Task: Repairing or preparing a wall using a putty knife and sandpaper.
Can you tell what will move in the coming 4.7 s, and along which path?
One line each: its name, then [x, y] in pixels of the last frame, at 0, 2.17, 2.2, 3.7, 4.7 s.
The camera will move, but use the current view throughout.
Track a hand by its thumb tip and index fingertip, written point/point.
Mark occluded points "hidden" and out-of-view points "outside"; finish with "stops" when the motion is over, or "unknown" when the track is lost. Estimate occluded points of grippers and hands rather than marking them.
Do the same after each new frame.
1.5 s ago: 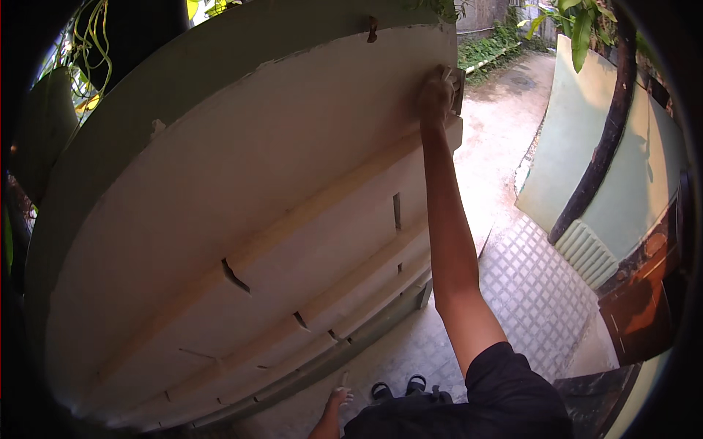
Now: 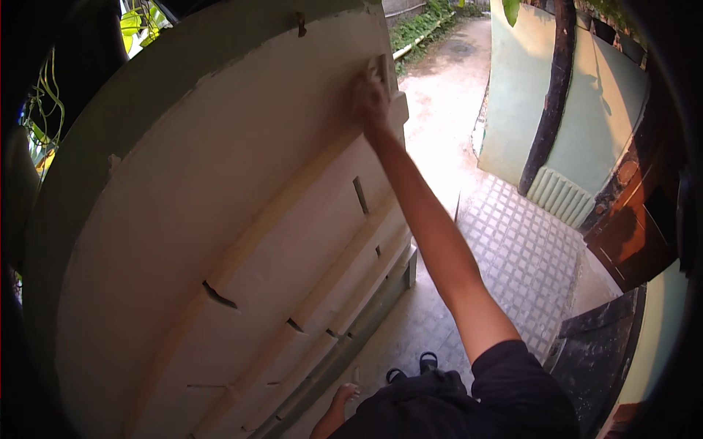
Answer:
folded sandpaper: [373, 70] [377, 124] [376, 126] [375, 63] [339, 119]
left hand: [352, 385]/[354, 387] [364, 406]/[362, 408] [363, 406]/[361, 408] [365, 408]/[363, 411] [365, 408]/[367, 406]
right hand: [340, 90]/[344, 91] [390, 139]/[379, 130] [388, 141]/[378, 131] [366, 81]/[374, 77] [338, 102]/[336, 109]

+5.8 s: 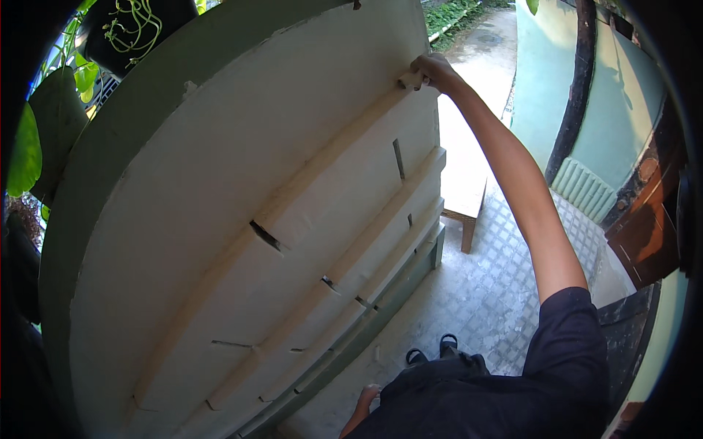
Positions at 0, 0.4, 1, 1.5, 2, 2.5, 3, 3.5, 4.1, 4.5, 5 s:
folded sandpaper: [411, 80] [417, 76] [372, 108] [387, 86] [389, 82] [388, 87] [335, 130] [367, 110] [340, 127] [317, 146] [304, 160]
left hand: [375, 386]/[378, 388] [376, 385]/[380, 386] [372, 395]/[374, 396] [371, 393]/[372, 394] [384, 404]/[383, 404] [394, 413]/[394, 412] [388, 419]/[390, 421] [371, 416]/[372, 415] [369, 414]/[372, 415] [380, 420]/[376, 417] [386, 427]/[385, 425]
right hand: [405, 70]/[409, 76] [413, 70]/[412, 69] [378, 91]/[376, 90] [371, 90]/[372, 83] [402, 86]/[400, 84] [413, 102]/[395, 89] [366, 129]/[349, 128] [378, 118]/[360, 117] [356, 132]/[330, 136] [337, 150]/[316, 146] [343, 143]/[312, 143]

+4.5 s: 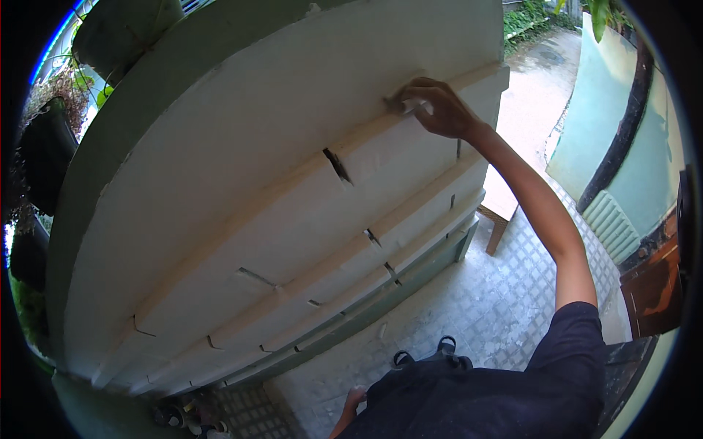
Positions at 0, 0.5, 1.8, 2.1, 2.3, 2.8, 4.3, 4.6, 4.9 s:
folded sandpaper: [404, 99] [389, 108] [401, 104] [356, 130] [358, 132] [368, 112] [459, 77] [476, 70] [467, 71]
putty knife: hidden hidden [364, 401] [362, 409] [361, 415] [357, 416] hidden hidden hidden
left hand: [371, 393]/[367, 389] [375, 402]/[374, 400] [368, 383]/[366, 382] [367, 400]/[367, 397] [361, 402]/[362, 396] [362, 401]/[362, 400] [382, 385]/[378, 385] stops
right hand: [421, 107]/[403, 98] [427, 103]/[399, 94] [416, 114]/[395, 106] [388, 126]/[360, 118] [388, 130]/[360, 122] [396, 114]/[370, 110] [484, 81]/[464, 77] [494, 77]/[480, 75] [500, 71]/[483, 65]

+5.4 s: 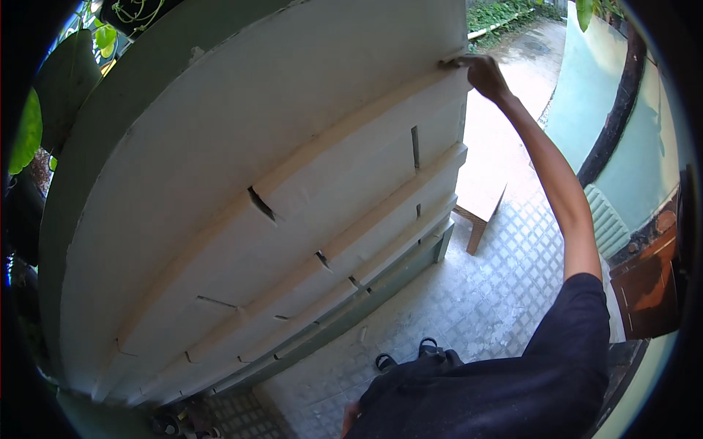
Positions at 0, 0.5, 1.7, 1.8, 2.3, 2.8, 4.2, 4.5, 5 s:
folded sandpaper: [454, 60] [416, 78] [422, 79] [419, 75] [407, 76] [414, 68] [343, 119] [314, 140] [318, 133]
putty knife: hidden hidden [348, 419] [348, 421] [367, 426] [376, 426] [352, 422] stops
left hand: [364, 401]/[361, 400] [364, 403]/[361, 402] [351, 407]/[348, 405] [350, 405]/[348, 404] [371, 414]/[367, 412] [379, 411]/[375, 410] [352, 406]/[349, 402] stops
right hand: [468, 68]/[448, 64] [443, 76]/[422, 73] [428, 92]/[410, 78] [432, 88]/[414, 76] [428, 91]/[404, 83] [436, 81]/[412, 75] [343, 128]/[333, 122] [309, 149]/[308, 140] [302, 143]/[310, 137]

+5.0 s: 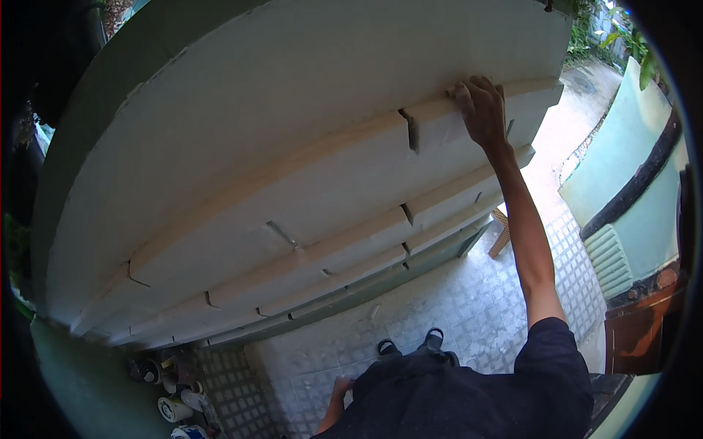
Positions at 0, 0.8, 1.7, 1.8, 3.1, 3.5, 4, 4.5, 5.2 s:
folded sandpaper: [457, 90] [435, 91] [431, 97] [459, 86] [529, 75] [536, 73] [544, 70] [527, 75] [548, 73]
putty knife: [348, 397] [331, 401] [336, 404] hidden hidden hidden hidden hidden hidden
left hand: [356, 384]/[352, 381] [337, 386]/[336, 383] [343, 394]/[340, 390] [344, 391]/[342, 388] [363, 376]/[360, 372] [362, 380]/[360, 378] [361, 365]/[362, 366] unknown
right hand: [443, 93]/[444, 91] [431, 100]/[424, 93] [433, 107]/[425, 101] [464, 93]/[456, 88] [526, 78]/[518, 79] [534, 73]/[526, 73] [543, 75]/[536, 74] [535, 79]/[530, 76] [548, 76]/[540, 73]

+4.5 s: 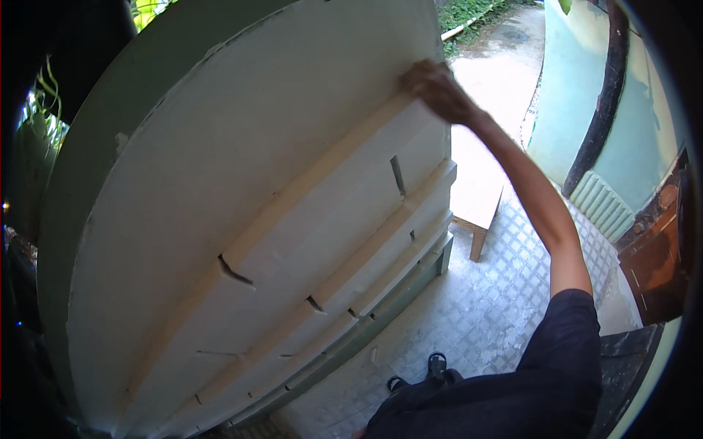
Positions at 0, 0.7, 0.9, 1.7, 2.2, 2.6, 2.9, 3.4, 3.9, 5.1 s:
folded sandpaper: [411, 79] [440, 60] [333, 130] [330, 138] [330, 134] [301, 161] [352, 131] [321, 144] [306, 165] [316, 157]
right hand: [423, 79]/[417, 77] [439, 64]/[432, 65] [353, 135]/[343, 125] [323, 154]/[318, 151] [338, 143]/[336, 136] [318, 164]/[315, 156] [348, 144]/[342, 141] [318, 155]/[320, 149] [311, 178]/[307, 162] [343, 158]/[313, 152]

